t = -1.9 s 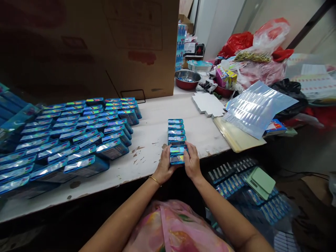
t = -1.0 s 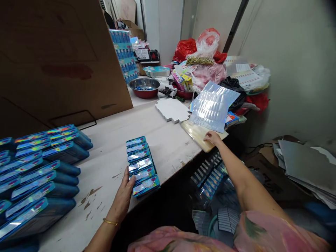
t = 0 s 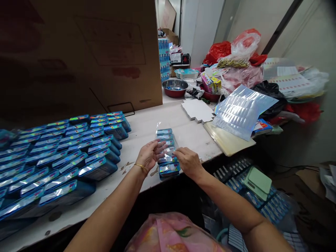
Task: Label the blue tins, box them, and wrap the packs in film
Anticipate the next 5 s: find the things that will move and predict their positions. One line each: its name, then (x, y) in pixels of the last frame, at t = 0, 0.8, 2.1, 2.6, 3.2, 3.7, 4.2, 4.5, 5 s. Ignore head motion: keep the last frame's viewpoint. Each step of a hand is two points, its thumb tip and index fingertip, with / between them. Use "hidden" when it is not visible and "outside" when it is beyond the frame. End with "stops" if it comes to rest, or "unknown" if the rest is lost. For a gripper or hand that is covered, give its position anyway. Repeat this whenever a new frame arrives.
clear plastic film sleeve: (165, 139) (162, 140) (162, 118) (152, 134) (151, 132) (151, 130) (152, 127) (153, 132) (154, 141)
left hand: (160, 142)/(160, 140) (157, 150)/(157, 146) (155, 135)/(155, 134) (144, 153)/(136, 148) (145, 147)/(145, 149) (146, 142)/(146, 144) (145, 149)/(147, 150) (146, 154)/(145, 155) (146, 163)/(145, 168)
right hand: (177, 155)/(173, 155) (168, 153)/(170, 158) (173, 132)/(172, 133) (167, 147)/(169, 140) (166, 143)/(164, 143) (166, 139)/(163, 140) (167, 143)/(164, 144) (169, 148)/(168, 149) (171, 155)/(171, 159)

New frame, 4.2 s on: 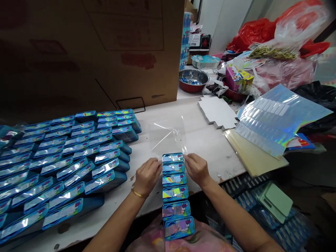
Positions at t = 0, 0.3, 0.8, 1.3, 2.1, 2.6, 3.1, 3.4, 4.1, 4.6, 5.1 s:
tray pack of six blue tins: (176, 196) (176, 196) (176, 196) (176, 196) (179, 199) (177, 179) (177, 173) (176, 166) (165, 164) (165, 162) (163, 162)
clear plastic film sleeve: (169, 137) (168, 141) (168, 150) (173, 173) (178, 179) (177, 169) (175, 168) (174, 164) (164, 163) stops
left hand: (161, 166)/(162, 166) (160, 170)/(160, 170) (159, 178)/(157, 182) (158, 221)/(156, 226) (161, 241)/(165, 239) (159, 207)/(159, 212) (157, 205)/(157, 210) (157, 205)/(156, 210) (133, 190)/(136, 190) (125, 192)/(133, 191) (140, 197)/(140, 191)
right hand: (187, 161)/(182, 159) (188, 166)/(186, 165) (188, 171)/(188, 176) (198, 213)/(199, 222) (198, 231)/(199, 235) (193, 209)/(192, 212) (174, 227)/(167, 220) (173, 214)/(166, 205) (187, 140)/(188, 141) (184, 136)/(185, 139) (182, 149)/(185, 150)

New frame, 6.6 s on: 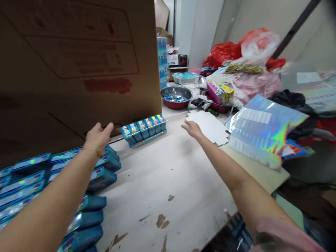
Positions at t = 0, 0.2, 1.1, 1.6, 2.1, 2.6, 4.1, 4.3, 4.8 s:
white and teal folding cardboard tray: (208, 127) (208, 126) (182, 216) (178, 217) (177, 226) (178, 231) (165, 220) (162, 222) (164, 217)
left hand: (117, 126)/(110, 125) (125, 147)/(122, 141) outside outside outside outside outside outside outside
right hand: (183, 126)/(185, 124) (201, 139)/(209, 136) outside outside/(203, 241) outside outside outside outside outside

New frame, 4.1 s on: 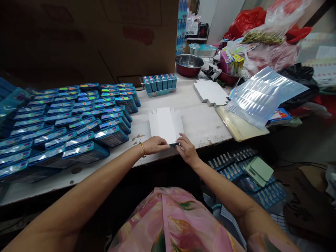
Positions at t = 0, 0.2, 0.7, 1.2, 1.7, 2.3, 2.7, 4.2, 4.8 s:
white and teal folding cardboard tray: (166, 126) (164, 126) (165, 126) (163, 128) (162, 135) (157, 158) (157, 163) (157, 166) (157, 166)
left hand: (167, 146)/(166, 150) (165, 146)/(168, 146) (166, 145)/(168, 145) (168, 154)/(170, 153) (148, 131)/(145, 127) (145, 139)/(147, 136) (145, 141)/(147, 137) (149, 128)/(148, 140) (150, 142)/(149, 139)
right hand: (178, 145)/(174, 143) (180, 146)/(173, 136) (181, 148)/(172, 138) (178, 151)/(169, 141) (161, 156)/(161, 150) (157, 161)/(156, 159) (162, 139)/(155, 138) (161, 136)/(161, 135) (153, 142)/(151, 139)

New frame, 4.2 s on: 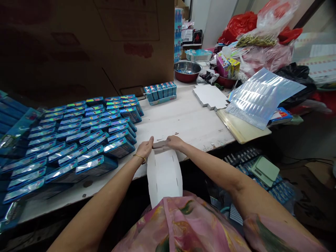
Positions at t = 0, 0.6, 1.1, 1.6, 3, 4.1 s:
white and teal folding cardboard tray: (165, 174) (164, 175) (165, 147) (166, 143) (178, 151) (173, 142)
left hand: (154, 138)/(154, 149) (157, 151)/(155, 147) (170, 171)/(172, 160) (163, 152)/(165, 145) (159, 150)/(165, 148) (164, 144)/(161, 139)
right hand: (166, 144)/(166, 143) (159, 150)/(156, 147) (185, 141)/(186, 140) (169, 153)/(168, 144) unknown

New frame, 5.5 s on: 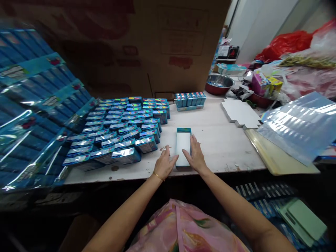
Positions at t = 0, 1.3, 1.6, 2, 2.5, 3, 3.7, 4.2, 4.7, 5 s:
white and teal folding cardboard tray: (183, 148) (177, 144) (177, 144) (177, 144) (177, 144) (181, 151) (180, 154) (182, 152) stops
bunch of four blue tins: (149, 135) (154, 145) (183, 132) (184, 134) (183, 136) (181, 136) stops
pair of blue tins: (125, 152) (125, 152) (125, 152) (125, 152) (125, 152) (125, 152) (125, 152) (124, 151) (129, 153) (141, 159)
left hand: (174, 155)/(169, 146) (146, 148)/(144, 135) unknown
right hand: (181, 149)/(187, 135) (161, 133)/(159, 128) (192, 124)/(187, 118) (192, 125)/(189, 120) (178, 131)/(180, 119) (171, 147)/(169, 131) (183, 148)/(173, 138) (119, 160)/(121, 139) (129, 164)/(126, 145) (135, 172)/(134, 148)

